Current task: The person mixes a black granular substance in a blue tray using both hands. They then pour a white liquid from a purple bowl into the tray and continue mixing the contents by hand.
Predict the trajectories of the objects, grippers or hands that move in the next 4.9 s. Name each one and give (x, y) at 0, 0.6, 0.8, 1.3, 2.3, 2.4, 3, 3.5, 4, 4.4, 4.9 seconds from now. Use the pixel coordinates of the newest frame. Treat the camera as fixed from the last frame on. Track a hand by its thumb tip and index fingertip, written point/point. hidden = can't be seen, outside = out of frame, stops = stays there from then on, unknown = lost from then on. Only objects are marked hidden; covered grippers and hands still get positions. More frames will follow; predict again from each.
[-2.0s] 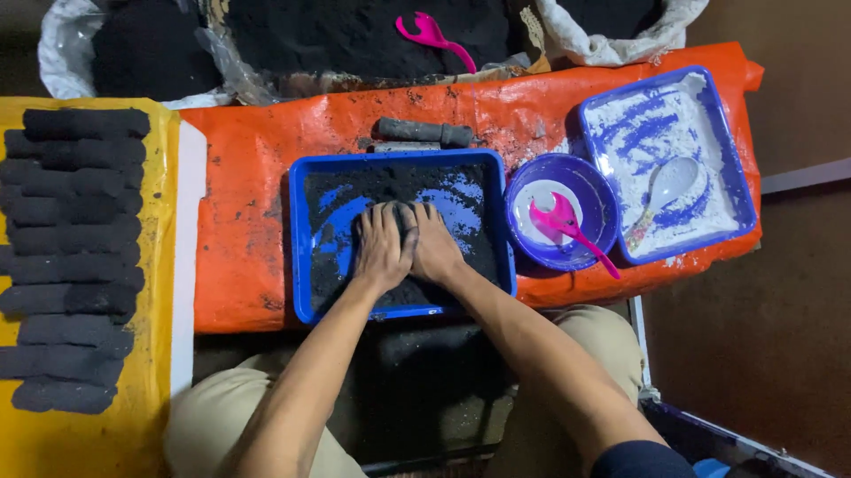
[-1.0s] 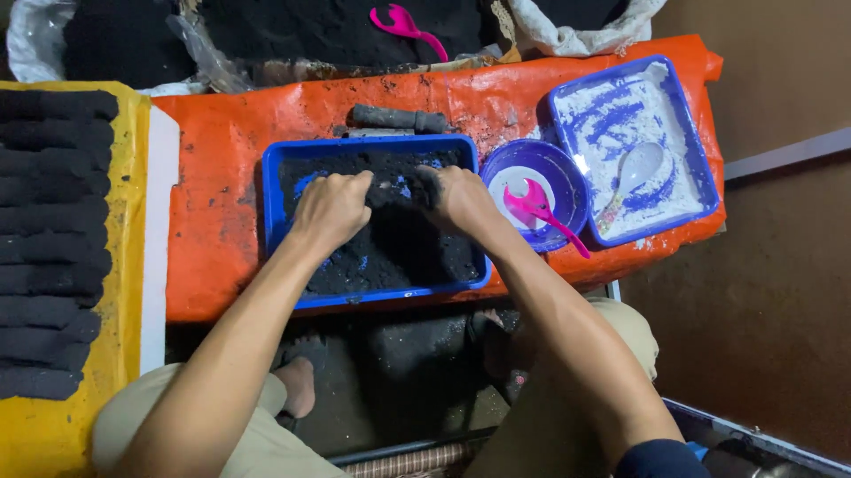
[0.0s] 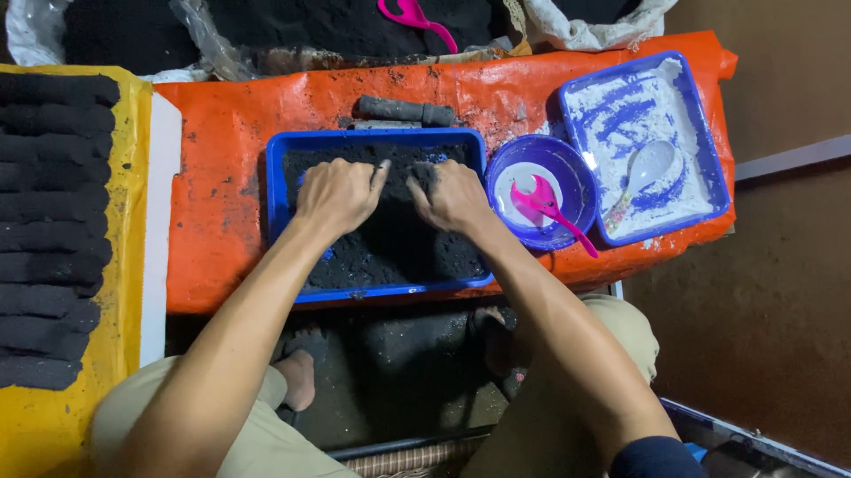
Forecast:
left hand: (381, 172)/(360, 196) (371, 187)/(372, 192) (384, 183)/(366, 197) (364, 190)/(373, 174) (383, 193)/(349, 156) (392, 184)/(366, 158) (389, 191)/(383, 182) (384, 196)/(373, 198) (360, 186)/(364, 178) (377, 185)/(369, 183) (373, 183)/(358, 185)
right hand: (407, 181)/(424, 190) (422, 195)/(421, 190) (417, 190)/(426, 195) (430, 203)/(415, 167) (402, 209)/(424, 155) (386, 212)/(405, 151) (416, 210)/(406, 182) (418, 189)/(425, 176) (422, 198)/(417, 174) (416, 189)/(424, 187) (416, 189)/(413, 166)

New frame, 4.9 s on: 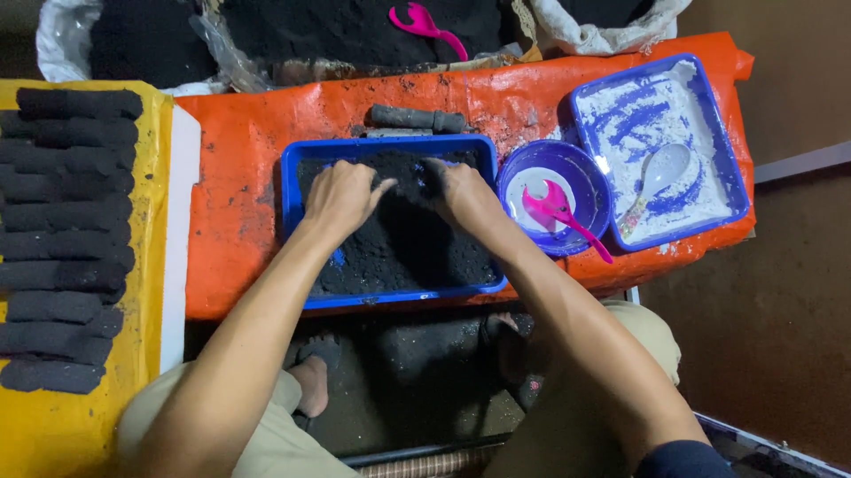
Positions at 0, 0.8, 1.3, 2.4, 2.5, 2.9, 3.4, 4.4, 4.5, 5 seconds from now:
left hand: (385, 189)/(370, 192) (393, 205)/(377, 204) (394, 258)/(383, 221) (395, 206)/(386, 205) (403, 199)/(382, 209) (384, 201)/(377, 191) (388, 204)/(380, 212) (399, 218)/(398, 211) (403, 213)/(394, 217) (390, 198)/(392, 182)
right hand: (426, 195)/(424, 172) (444, 198)/(435, 179) (459, 266)/(448, 204) (434, 205)/(437, 197) (431, 204)/(441, 195) (446, 205)/(433, 183) (445, 207)/(431, 190) (432, 198)/(429, 190) (441, 195)/(442, 193) (432, 185)/(429, 162)

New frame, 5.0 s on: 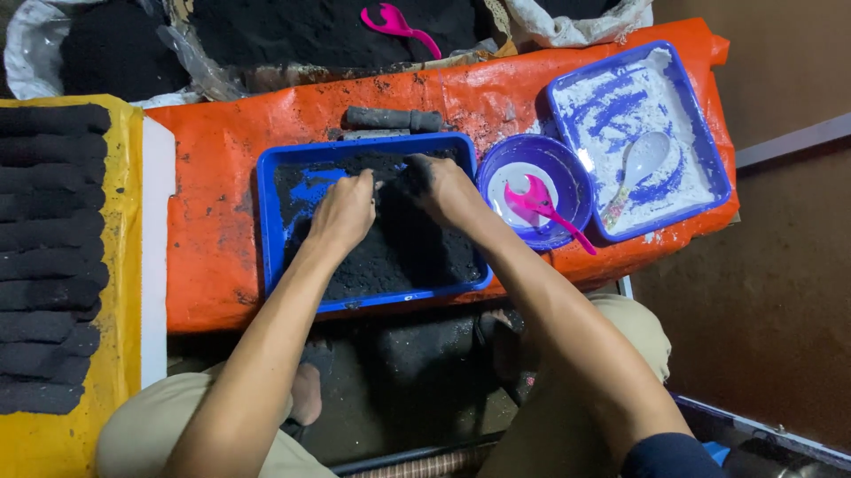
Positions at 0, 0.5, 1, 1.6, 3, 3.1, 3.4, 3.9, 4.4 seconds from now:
round purple plastic bowl: (535, 191) (535, 191) (535, 191) (535, 191) (407, 172) (386, 186) (375, 182) (357, 175) (370, 183)
pink plastic scoop: (545, 210) (545, 210) (545, 210) (545, 210) (457, 173) (435, 170) (410, 153) (368, 197) (388, 169)
left hand: (367, 201)/(368, 185) (369, 207)/(364, 180) (370, 212)/(358, 211) (429, 221)/(423, 219) (350, 172)/(344, 165) (331, 180)/(324, 176) (320, 174)/(311, 174) (299, 157)/(290, 167) (316, 161)/(308, 159)
right hand: (407, 186)/(403, 163) (407, 194)/(417, 189) (422, 214)/(425, 207) (458, 213)/(431, 178) (483, 196)/(486, 201) (472, 207)/(463, 185) (455, 190)/(432, 167) (397, 236)/(380, 204) (416, 213)/(404, 177)

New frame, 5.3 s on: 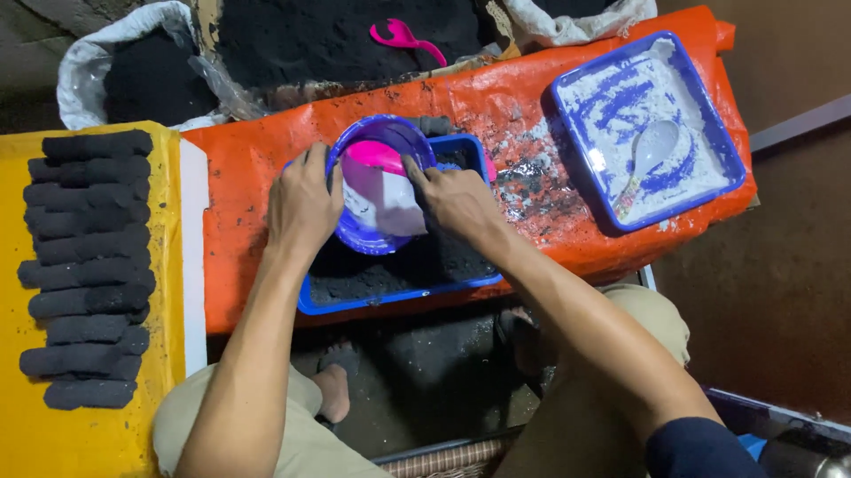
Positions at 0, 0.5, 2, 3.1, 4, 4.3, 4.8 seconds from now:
pink plastic scoop: (395, 163) (384, 205) (395, 214) (399, 223) (400, 209) (411, 186) (398, 195)
right hand: (428, 194)/(407, 160) (425, 219)/(396, 199) (426, 227)/(422, 222) (431, 234)/(422, 229) (434, 218)/(437, 224) (447, 206)/(456, 219) (436, 223)/(413, 191)

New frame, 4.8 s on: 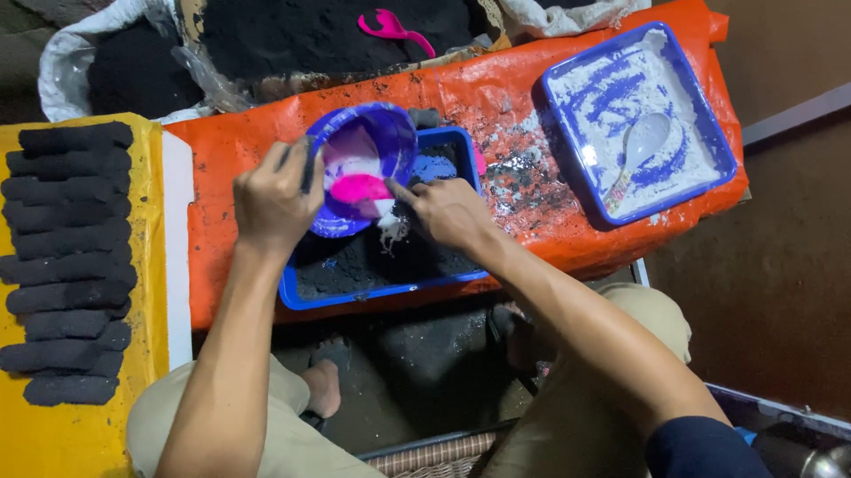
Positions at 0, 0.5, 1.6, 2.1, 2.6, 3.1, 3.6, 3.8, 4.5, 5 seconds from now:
round purple plastic bowl: (358, 169) (368, 179) (357, 177) (353, 181) (357, 179) (358, 174) (366, 176) (368, 180) (372, 175) (377, 170)
pink plastic scoop: (382, 189) (379, 180) (383, 176) (379, 205) (396, 173) (399, 169) (390, 193) (384, 203) (394, 191) (404, 205)
left hand: (317, 153)/(310, 142) (324, 155)/(315, 145) (328, 157)/(318, 145) (324, 160)/(320, 147) (327, 156)/(320, 144) (344, 163)/(339, 150) (354, 172)/(351, 161) (353, 175)/(354, 162) (354, 166)/(353, 152) (348, 154)/(351, 140)
right hand: (420, 216)/(397, 184) (415, 207)/(420, 204) (424, 189)/(434, 204) (416, 215)/(419, 221) (437, 190)/(410, 173) (437, 191)/(430, 190) (424, 205)/(425, 218) (427, 205)/(432, 220) (433, 196)/(443, 214) (441, 215)/(454, 238)

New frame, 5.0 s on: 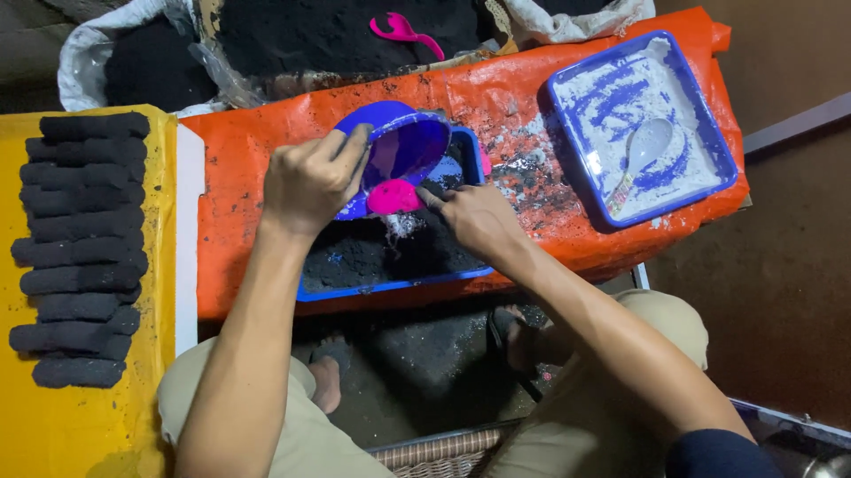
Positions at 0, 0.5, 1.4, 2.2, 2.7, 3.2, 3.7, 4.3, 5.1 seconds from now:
round purple plastic bowl: (387, 159) (373, 166) (390, 175) (377, 170) (357, 155) (318, 129) (358, 128) (393, 149) (416, 171)
pink plastic scoop: (411, 197) (417, 210) (418, 188) (412, 209) (426, 221) (448, 176) (442, 168) (429, 162) (431, 187)
left hand: (359, 144)/(362, 130) (343, 145)/(345, 128) (381, 159)/(379, 150) (349, 142)/(346, 131) (322, 124)/(309, 118) (264, 99)/(254, 132) (314, 95)/(304, 106) (370, 137)/(361, 129) (407, 184)/(410, 172)
right hand: (447, 207)/(459, 230) (449, 220)/(462, 237) (448, 209)/(451, 214) (453, 225)/(474, 238) (461, 227)/(471, 243) (477, 208)/(467, 180) (471, 211)/(466, 183) (465, 196)/(447, 166) (467, 205)/(447, 189)

